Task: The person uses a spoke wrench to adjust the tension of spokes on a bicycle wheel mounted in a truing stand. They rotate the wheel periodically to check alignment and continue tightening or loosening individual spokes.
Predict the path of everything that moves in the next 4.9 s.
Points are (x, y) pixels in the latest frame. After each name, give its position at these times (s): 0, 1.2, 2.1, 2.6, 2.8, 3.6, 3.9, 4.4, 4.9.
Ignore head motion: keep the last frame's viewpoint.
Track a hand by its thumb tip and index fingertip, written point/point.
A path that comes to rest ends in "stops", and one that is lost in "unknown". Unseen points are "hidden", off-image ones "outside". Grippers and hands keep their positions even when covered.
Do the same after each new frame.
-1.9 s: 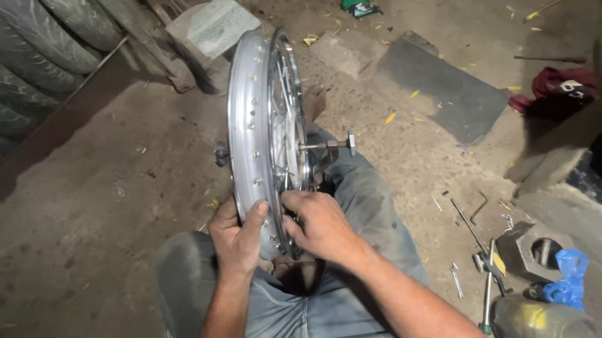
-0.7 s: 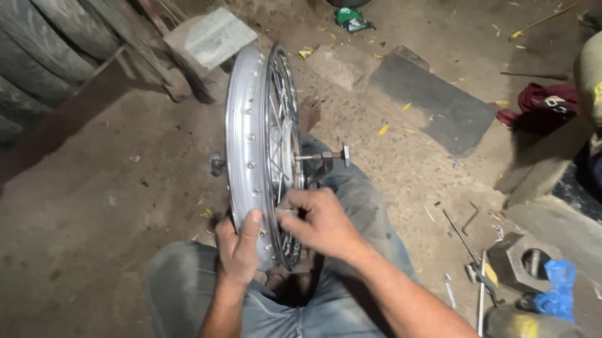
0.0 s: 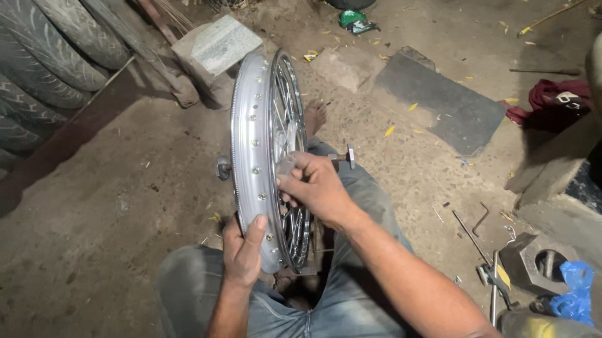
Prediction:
small flat metal spoke wrench: (285, 167) (300, 197) (291, 178) (288, 174) (296, 223) (299, 216) (283, 169) (298, 227) (313, 200)
right hand: (277, 176)/(280, 179) (294, 202)/(300, 205) (283, 192)/(285, 191) (279, 190)/(280, 181) (293, 221)/(295, 224) (295, 216)/(296, 214) (275, 177)/(276, 178) (298, 229)/(307, 236) (301, 201)/(306, 207)

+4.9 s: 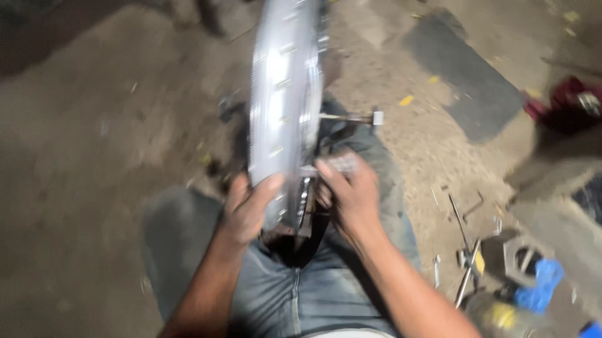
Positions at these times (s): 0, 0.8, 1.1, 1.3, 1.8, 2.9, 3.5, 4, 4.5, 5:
silver spoked wheel: (286, 108) (300, 99) (294, 102) (300, 101) (303, 102) (294, 112) (294, 120) (292, 119) (294, 116) (297, 116)
small flat metal spoke wrench: (331, 167) hidden hidden hidden (338, 131) (349, 145) (343, 142) (338, 139) hidden hidden
left hand: (275, 180)/(287, 165) (289, 177)/(304, 157) (283, 171)/(296, 164) (288, 172)/(301, 170) (290, 175)/(304, 159) (294, 174)/(296, 153) (293, 173)/(285, 153) (294, 177)/(291, 161) (297, 173)/(287, 157) (299, 173)/(290, 160)
right hand: (319, 166)/(322, 174) (317, 135)/(318, 136) (318, 193)/(318, 204) (323, 190)/(328, 203) (317, 138)/(320, 143) (337, 155)/(347, 129) (336, 185)/(332, 176) (334, 157)/(344, 117) (332, 186)/(334, 178) (330, 181)/(332, 174)

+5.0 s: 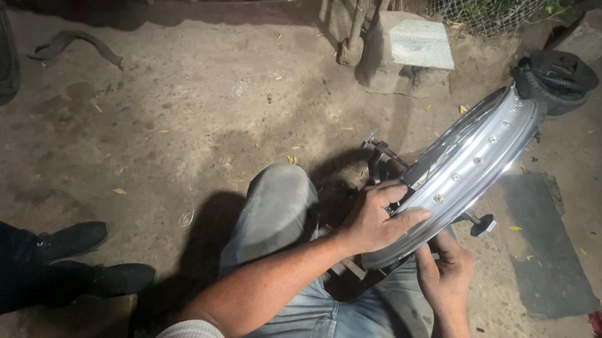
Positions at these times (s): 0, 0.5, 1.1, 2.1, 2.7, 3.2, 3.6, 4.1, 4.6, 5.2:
small flat metal spoke wrench: hidden hidden (450, 235) hidden hidden (456, 239) (454, 228) (470, 200) hidden hidden
left hand: (425, 216)/(417, 202) (426, 217)/(417, 203) (411, 220)/(415, 181) (411, 217)/(418, 205) (412, 220)/(418, 209) (421, 215)/(416, 200) (420, 214)/(423, 202) (415, 213)/(422, 194) (415, 215)/(418, 198) (421, 224)/(424, 207)
right hand: (418, 239)/(421, 234) (416, 238)/(419, 233) (446, 240)/(450, 238) (407, 238)/(410, 221) (415, 242)/(420, 224) (443, 237)/(444, 235) (438, 231)/(437, 231) (452, 203)/(451, 194) (441, 233)/(443, 250) (455, 209)/(453, 204)

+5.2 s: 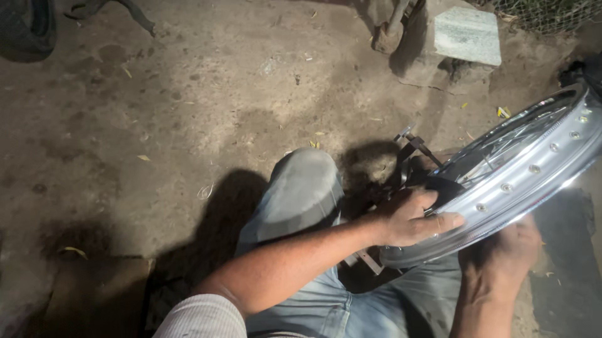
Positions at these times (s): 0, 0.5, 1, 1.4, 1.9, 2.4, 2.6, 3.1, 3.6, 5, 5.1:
silver spoked wheel: (499, 178) (502, 175) (498, 175) (503, 172) (496, 170) (485, 164) (497, 172) (486, 168) stops
small flat metal spoke wrench: hidden hidden (467, 242) (522, 220) (477, 246) (452, 242) (443, 240) (458, 227) (462, 239) hidden hidden
left hand: (458, 221)/(460, 204) (453, 214)/(453, 170) (451, 214)/(445, 212) (448, 218)/(452, 208) (436, 211)/(429, 203) (436, 204)/(438, 201) (444, 206)/(457, 185) (437, 207)/(444, 197) (430, 206)/(438, 197) (436, 202)/(444, 186) (435, 203)/(442, 188)
right hand: (497, 209)/(495, 203) (465, 237)/(458, 232) (473, 244)/(468, 247) (504, 216)/(506, 220) (472, 239)/(471, 250) (437, 242)/(431, 246) (441, 239)/(435, 235) (458, 228)/(462, 223) (449, 237)/(458, 234) (459, 230)/(465, 230) (453, 229)/(463, 232)

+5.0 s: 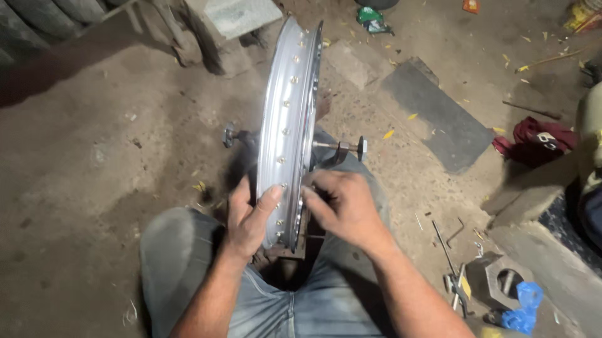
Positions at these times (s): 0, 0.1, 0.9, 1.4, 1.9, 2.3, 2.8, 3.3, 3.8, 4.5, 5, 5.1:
small flat metal spoke wrench: hidden hidden (315, 180) (310, 173) (319, 181) (310, 194) (304, 175) (309, 181) (313, 187) (300, 201) (304, 197) (294, 212)
left hand: (276, 189)/(279, 167) (277, 189)/(280, 170) (268, 195)/(272, 178) (271, 196)/(275, 179) (271, 195)/(268, 175) (269, 199)/(269, 180) (266, 199)/(269, 185) (268, 192)/(262, 168) (267, 188)/(271, 181) (267, 186)/(275, 176) (265, 188)/(266, 170) (269, 186)/(267, 168)
right hand: (308, 196)/(314, 191) (305, 198)/(315, 193) (320, 190)/(324, 184) (314, 181)/(326, 175) (319, 184)/(328, 173) (308, 200)/(311, 190) (311, 191)/(316, 167) (298, 199)/(304, 196) (301, 189)/(304, 192) (301, 204)/(306, 211) (313, 188)/(310, 197) (300, 209)/(300, 216)

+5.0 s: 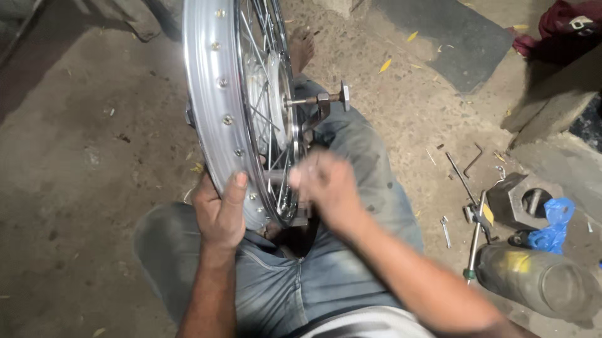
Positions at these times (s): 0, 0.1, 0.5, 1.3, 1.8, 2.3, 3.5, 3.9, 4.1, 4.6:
small flat metal spoke wrench: (284, 175) (278, 192) (302, 163) (281, 194) (288, 125) (280, 194) hidden (275, 141) (277, 147) (280, 160)
left hand: (237, 175)/(237, 154) (240, 173)/(236, 152) (244, 173)/(233, 144) (241, 179)/(252, 157) (248, 182)/(256, 160) (242, 168)/(239, 150) (248, 178)/(240, 160) (251, 177)/(246, 164) (250, 176)/(242, 161) (252, 181)/(258, 159)
right hand: (292, 163)/(291, 173) (282, 189)/(285, 195) (306, 158)/(305, 162) (290, 203)/(296, 207) (274, 139)/(278, 146) (286, 190)/(289, 196) (280, 193)/(277, 184) (299, 154)/(295, 137) (278, 183)/(282, 175) (288, 171)/(289, 156)

